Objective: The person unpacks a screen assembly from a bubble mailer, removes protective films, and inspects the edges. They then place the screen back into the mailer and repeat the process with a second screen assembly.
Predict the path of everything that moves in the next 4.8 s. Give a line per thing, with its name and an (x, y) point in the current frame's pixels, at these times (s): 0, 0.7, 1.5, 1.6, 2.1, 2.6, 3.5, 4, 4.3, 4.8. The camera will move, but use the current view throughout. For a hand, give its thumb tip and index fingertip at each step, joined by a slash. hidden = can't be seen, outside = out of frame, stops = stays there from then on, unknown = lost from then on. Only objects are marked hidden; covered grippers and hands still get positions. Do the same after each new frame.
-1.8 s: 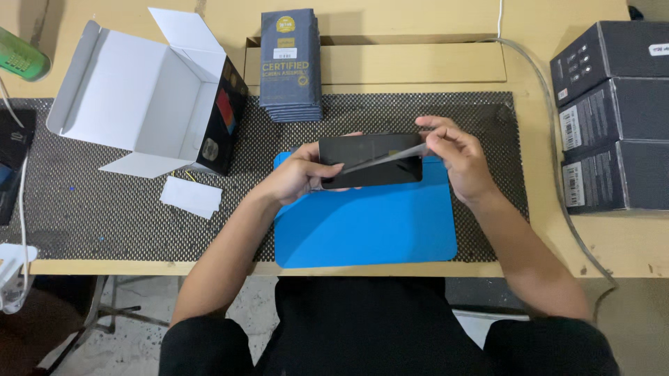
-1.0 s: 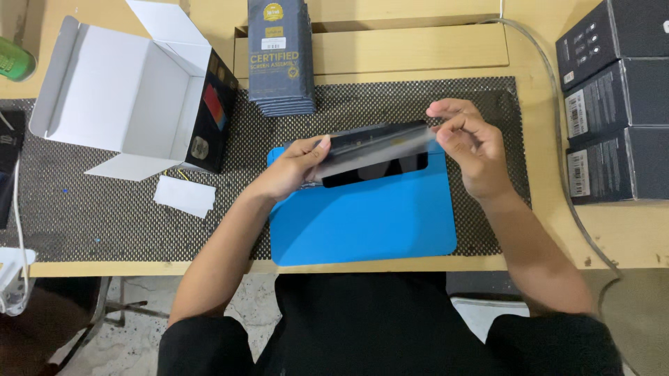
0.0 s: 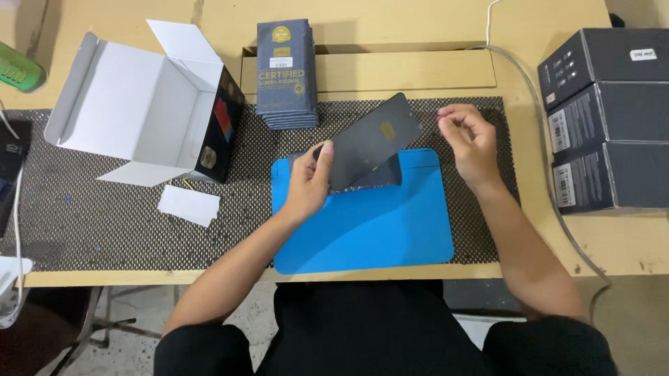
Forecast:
black phone screen assembly with protective film: (368, 142) (378, 141) (388, 144) (388, 144) (380, 157) (394, 142) (385, 144) (391, 141) stops
left hand: (328, 155)/(345, 160) (345, 166)/(356, 150) (350, 170)/(366, 148) (357, 168)/(372, 145) (367, 172)/(367, 172) (346, 155)/(355, 150) (321, 142)/(349, 159) (343, 153)/(354, 163) (345, 155)/(363, 175) (374, 188)/(373, 192)
right hand: (441, 127)/(441, 132) (397, 173)/(381, 155) (412, 157)/(399, 151) (412, 156)/(402, 152) (398, 170)/(393, 163) (414, 156)/(404, 149) (409, 161)/(402, 153) (411, 158)/(404, 153) (417, 155)/(411, 159) (416, 154)/(416, 162)

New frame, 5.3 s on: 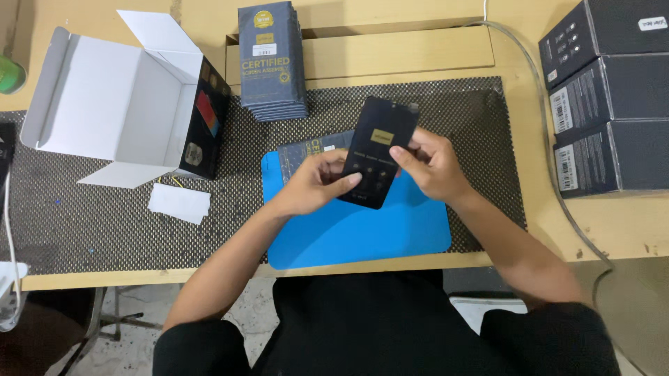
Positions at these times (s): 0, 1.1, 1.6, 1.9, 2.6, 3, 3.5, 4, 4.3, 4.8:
black phone screen assembly with protective film: (377, 153) (336, 130) (370, 160) (363, 169) (356, 181) (354, 185) (369, 193) (423, 153) (426, 190) (428, 200)
blue-gray bubble mailer with gold print: (318, 151) (318, 151) (318, 151) (318, 151) (318, 151) (318, 151) (318, 151) (324, 167) (320, 144) (341, 166)
left hand: (366, 179)/(375, 165) (347, 162)/(340, 160) (378, 183)/(376, 176) (364, 169)/(355, 166) (357, 168)/(352, 161) (335, 156)/(350, 170) (334, 157)/(348, 175) (357, 195)/(348, 140) (348, 170)/(324, 115) (319, 145)/(351, 143)
right hand: (394, 154)/(389, 148) (386, 151)/(365, 157) (381, 165)/(373, 151) (377, 175)/(376, 178) (378, 186)/(375, 190) (371, 192)/(364, 190) (384, 202)/(384, 132) (438, 150)/(429, 101) (437, 178)/(417, 115) (434, 193)/(400, 136)

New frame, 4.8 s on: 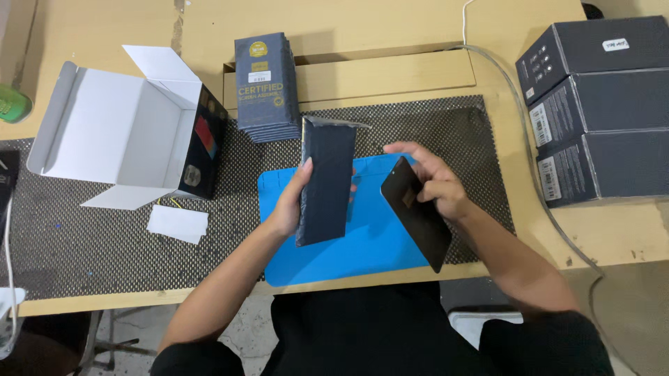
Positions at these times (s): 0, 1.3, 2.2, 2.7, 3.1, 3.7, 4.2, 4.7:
black phone screen assembly with protective film: (417, 213) (426, 119) hidden hidden hidden hidden hidden hidden
blue-gray bubble mailer with gold print: (327, 182) (329, 206) (335, 211) (342, 221) (329, 229) (299, 207) (102, 102) hidden
left hand: (311, 164)/(342, 161) (344, 182)/(364, 181) (351, 192)/(368, 175) (348, 193)/(344, 157) (341, 184)/(350, 186) (328, 200)/(322, 166) (145, 152)/(121, 112) (220, 133)/(189, 114)
right hand: (422, 206)/(388, 154) (446, 132)/(489, 98) (377, 191)/(370, 173) (384, 173)/(369, 162) (373, 185)/(367, 175) (384, 171)/(383, 146) (417, 140)/(400, 135) (409, 148)/(386, 153)

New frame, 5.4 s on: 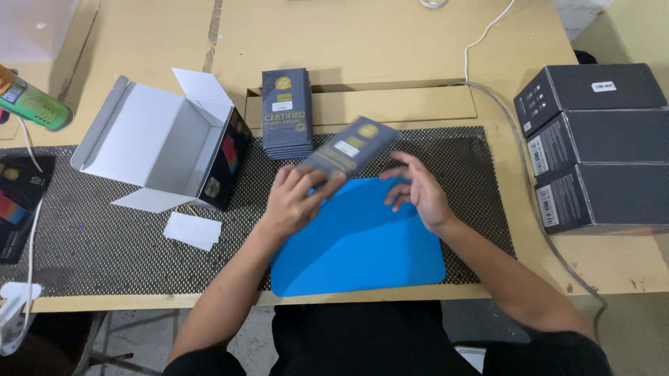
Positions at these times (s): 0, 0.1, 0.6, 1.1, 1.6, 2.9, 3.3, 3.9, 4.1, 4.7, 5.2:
blue-gray bubble mailer with gold print: (346, 155) (369, 174) (346, 196) (356, 217) (363, 218) (357, 223) (361, 221) (339, 196) (341, 203) (343, 210) (327, 184)
left hand: (326, 196)/(342, 185) (345, 216)/(359, 205) (360, 235)/(354, 172) (352, 242)/(378, 198) (358, 246)/(385, 205) (362, 246)/(398, 216) (363, 245)/(397, 213) (342, 230)/(352, 170) (347, 236)/(361, 179) (352, 232)/(369, 190) (341, 216)/(340, 162)
right hand: (414, 167)/(392, 168) (428, 158)/(404, 161) (379, 215)/(379, 180) (397, 201)/(378, 201) (399, 215)/(406, 217) (402, 219)/(398, 222) (409, 210)/(405, 214) (404, 207)/(389, 199) (402, 215)/(389, 213) (384, 225)/(374, 218) (442, 147)/(431, 154)

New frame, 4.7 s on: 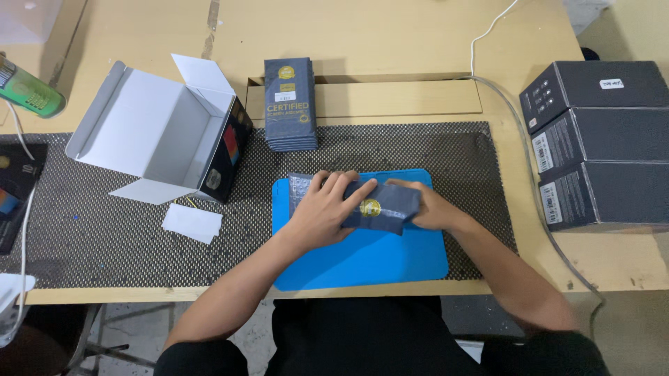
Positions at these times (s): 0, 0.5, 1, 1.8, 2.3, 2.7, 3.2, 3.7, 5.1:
blue-gray bubble mailer with gold print: (351, 204) (336, 178) (329, 187) (328, 201) stops
black phone screen assembly with protective film: hidden (418, 152) (422, 157) (355, 161) (362, 156) (364, 169) (349, 144) (349, 149) (349, 158)
left hand: (357, 227)/(376, 184) (346, 210)/(347, 155) (364, 209)/(361, 176) (314, 160)/(333, 157) (347, 193)/(343, 161) (350, 200)/(350, 186) (335, 185)/(332, 170) (337, 191)/(333, 170) (332, 201)/(330, 144)
right hand: (390, 220)/(380, 212) (451, 141)/(439, 148) (477, 138)/(458, 133) (404, 186)/(400, 171) (413, 167)/(414, 165) (395, 189)/(396, 189) (396, 207)/(394, 206) (419, 183)/(419, 183) (409, 199)/(413, 201)

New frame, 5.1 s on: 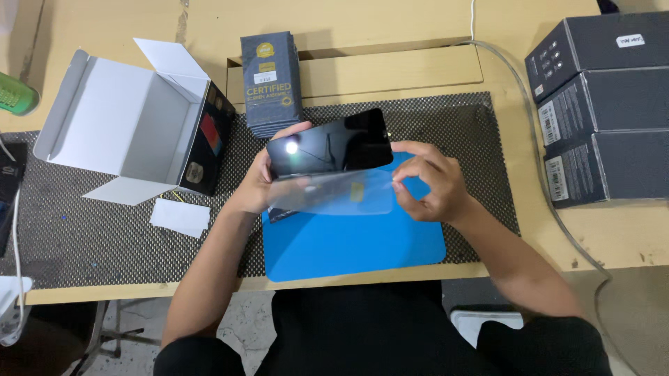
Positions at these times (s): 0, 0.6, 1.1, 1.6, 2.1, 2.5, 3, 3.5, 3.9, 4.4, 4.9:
black phone screen assembly with protective film: (330, 145) (334, 145) (359, 181) (355, 182) (354, 180) (351, 166) (349, 155) (347, 151) (354, 146) stops
left hand: (315, 193)/(309, 130) (321, 175)/(324, 142) (325, 173)/(344, 166) (318, 161)/(319, 179) (315, 168)/(317, 192) (323, 160)/(337, 185) (313, 162)/(327, 173) (307, 158)/(328, 162) (321, 163)/(338, 148) (322, 167)/(335, 145) (313, 164)/(329, 153)
right hand: (396, 186)/(401, 189) (408, 168)/(417, 176) (421, 157)/(421, 167) (414, 174)/(419, 181) (418, 161)/(421, 172) (421, 157)/(427, 167) (410, 148)/(415, 157) (422, 136)/(421, 144) (365, 205)/(348, 182) (398, 160)/(386, 133) (412, 148)/(407, 117)

